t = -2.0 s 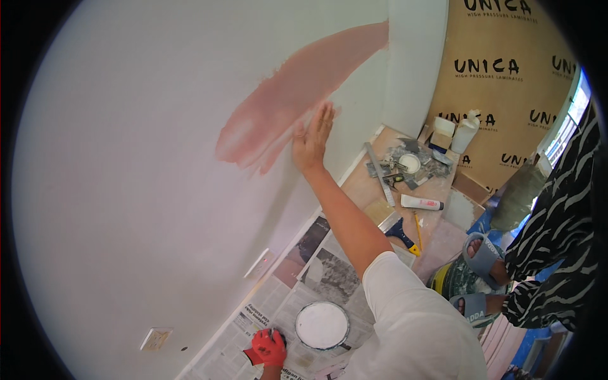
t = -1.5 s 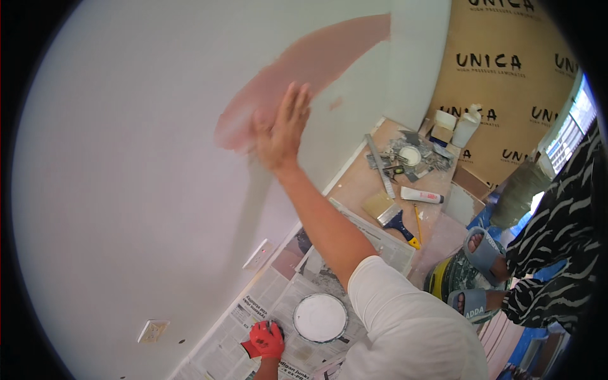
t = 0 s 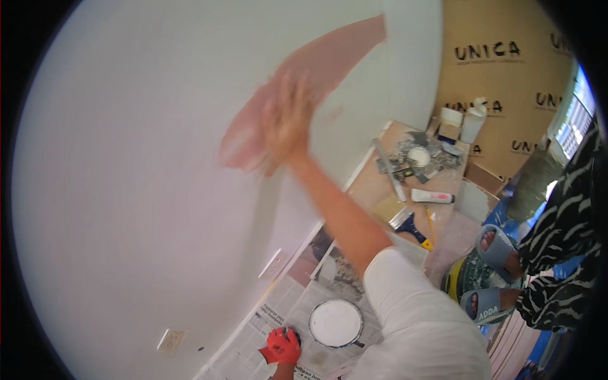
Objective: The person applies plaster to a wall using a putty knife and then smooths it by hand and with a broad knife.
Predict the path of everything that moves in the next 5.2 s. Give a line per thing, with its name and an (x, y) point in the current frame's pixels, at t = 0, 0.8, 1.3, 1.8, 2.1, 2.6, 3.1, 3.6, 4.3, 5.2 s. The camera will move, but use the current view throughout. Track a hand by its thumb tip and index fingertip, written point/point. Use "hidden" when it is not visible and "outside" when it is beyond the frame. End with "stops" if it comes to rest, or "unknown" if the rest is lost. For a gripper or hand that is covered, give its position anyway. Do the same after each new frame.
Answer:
orange and grey work glove: (269, 354) (270, 351) (270, 351) outside outside outside outside outside hidden outside
left hand: (291, 332)/(285, 333) (293, 327)/(288, 327) (291, 326)/(283, 323) outside outside outside unknown
right hand: (264, 108)/(290, 77) (257, 241)/(261, 207) (270, 282)/(259, 253) outside outside outside outside outside unknown

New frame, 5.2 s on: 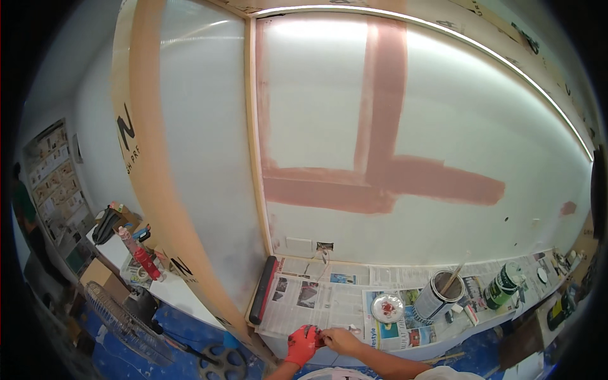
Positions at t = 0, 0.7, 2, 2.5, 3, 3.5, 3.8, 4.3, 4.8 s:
rectangular scraper with pale handle: (459, 307) (459, 307) (459, 307) (459, 307) (459, 307) (459, 307) (459, 307) (459, 296) (454, 284)
wide triangular putty knife: (461, 292) (461, 292) (461, 292) (461, 292) (461, 292) (461, 292) (461, 292) (461, 292) (411, 276)
orange and grey work glove: (319, 339) (315, 316) hidden hidden hidden hidden hidden hidden hidden
left hand: (314, 332)/(314, 332) (322, 322)/(321, 316) (345, 344)/(348, 337) (343, 323)/(336, 321) (320, 319)/(312, 310) (338, 348)/(338, 346) (333, 341)/(329, 340) (393, 337)/(388, 331) (407, 314)/(404, 300)
right hand: (323, 338)/(322, 336) (314, 314)/(308, 312) (357, 277)/(345, 276) (319, 299)/(333, 284) (307, 322)/(317, 297) (373, 315)/(386, 305) (450, 322)/(463, 316) (450, 311)/(460, 301) (446, 309)/(462, 291)

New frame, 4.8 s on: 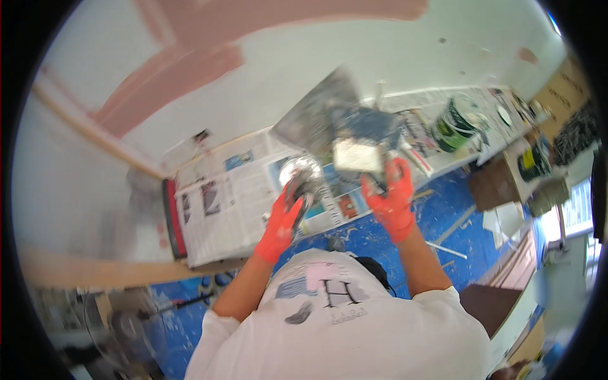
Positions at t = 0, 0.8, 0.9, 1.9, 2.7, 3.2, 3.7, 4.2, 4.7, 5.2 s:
rectangular scraper with pale handle: (364, 141) (245, 194) (243, 206) (239, 179) (216, 180) (165, 234) (175, 247) (230, 192) (229, 185) (222, 222)
wide triangular putty knife: (316, 128) (223, 229) (225, 231) (248, 179) (208, 199) (192, 218) (206, 232) (230, 236) (220, 225) (216, 215)
left hand: (304, 200)/(301, 175) (221, 257)/(225, 251) (214, 258)/(222, 256) (240, 218)/(234, 202) (191, 218)/(189, 210) (185, 227)/(197, 221) (217, 240)/(202, 235) (205, 228)/(205, 243) (204, 239)/(198, 229) (216, 236)/(210, 222)
right hand: (366, 179)/(383, 150) (266, 201)/(265, 185) (264, 207)/(261, 195) (247, 194)/(238, 177) (235, 186)/(232, 165) (190, 238)/(172, 230) (209, 259)/(185, 253) (251, 207)/(237, 199) (249, 202)/(230, 191) (252, 240)/(228, 230)

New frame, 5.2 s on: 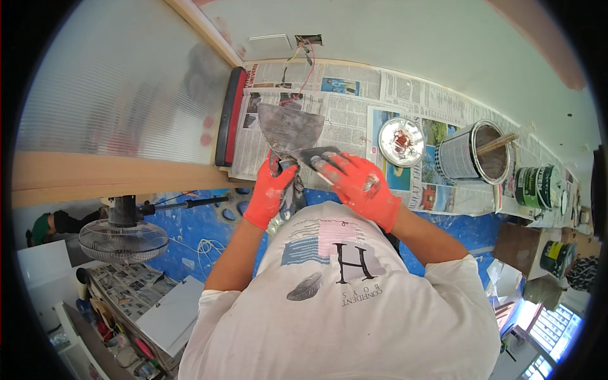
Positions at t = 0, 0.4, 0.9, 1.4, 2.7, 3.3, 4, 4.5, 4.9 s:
rectangular scraper with pale handle: (318, 160) (313, 138) (289, 143) (282, 112) (347, 230) (386, 290) (386, 325) (399, 329) (405, 329)
wide triangular putty knife: (289, 133) (291, 132) (299, 120) (281, 142) (330, 221) (386, 271) (411, 313) (385, 345) (393, 333)
left hand: (294, 167)/(289, 145) (306, 170)/(301, 150) (306, 164)/(302, 143) (285, 170)/(285, 149) (323, 246)/(335, 229) (359, 281)/(378, 264) (390, 307)/(406, 306) (374, 333)/(388, 336) (376, 325)/(391, 325)
right hand: (335, 190)/(316, 168) (327, 174)/(311, 146) (308, 162)/(289, 141) (291, 137)/(285, 112) (336, 245)/(347, 231) (380, 294)/(395, 288) (396, 325)/(382, 323) (398, 326)/(391, 320) (406, 341)/(407, 331)

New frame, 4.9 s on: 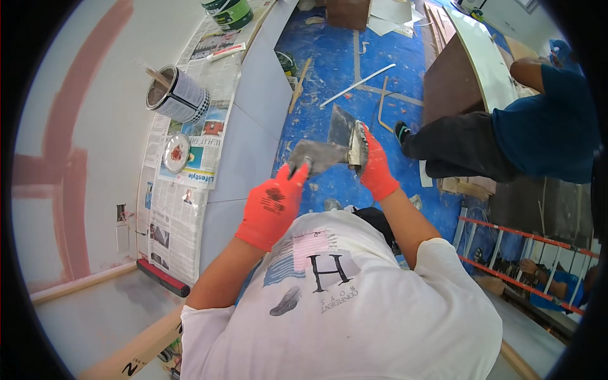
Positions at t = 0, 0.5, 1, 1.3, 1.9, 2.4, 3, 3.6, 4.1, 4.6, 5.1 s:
rectangular scraper with pale handle: (347, 135) (351, 126) (362, 125) (315, 158) (354, 109) (333, 118) (209, 132) hidden hidden hidden hidden
wide triangular putty knife: (315, 157) (291, 132) (302, 128) (242, 157) (243, 169) (282, 178) (187, 213) (182, 223) (163, 236) (150, 239) hidden
left hand: (295, 183)/(297, 162) (282, 168)/(282, 145) (289, 154)/(287, 141) (256, 155)/(272, 152) (251, 161)/(271, 176) (269, 154)/(278, 170) (184, 222)/(196, 218) (183, 234)/(186, 232) (171, 244)/(178, 240) (124, 263)/(131, 260) (111, 267)/(119, 264)
right hand: (366, 130)/(354, 130) (357, 151)/(351, 133) (367, 144)/(367, 129) (308, 177)/(304, 154) (359, 120)/(361, 109) (335, 135)/(329, 115) (215, 130)/(214, 125) unknown

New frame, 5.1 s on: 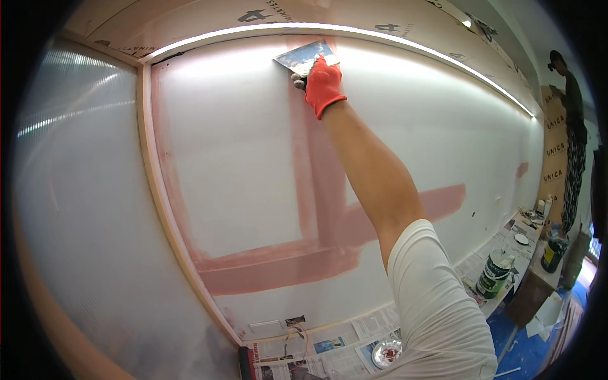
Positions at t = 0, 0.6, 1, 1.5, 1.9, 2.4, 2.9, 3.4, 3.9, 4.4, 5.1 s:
rectangular scraper with pale handle: (307, 60) (248, 82) (227, 116) (326, 41) (331, 39) (316, 38) (301, 41) (234, 104) (228, 154) (235, 210) (333, 350)
wide triangular putty knife: hidden hidden hidden hidden hidden hidden hidden (304, 376) outside outside outside
left hand: (243, 335)/(245, 336) (244, 337)/(245, 337) (260, 350)/(258, 350) (287, 363)/(283, 364) (293, 367)/(288, 367) (297, 368)/(292, 369) (299, 372)/(293, 372) (304, 378)/(297, 377) outside outside outside
right hand: (320, 53)/(313, 59) (259, 72)/(257, 78) (242, 102)/(237, 109) (320, 54)/(330, 46) (325, 53)/(334, 49) (310, 53)/(321, 46) (295, 52)/(300, 49) (244, 104)/(240, 105) (226, 145)/(228, 136) (235, 215)/(234, 208) (344, 349)/(333, 342)

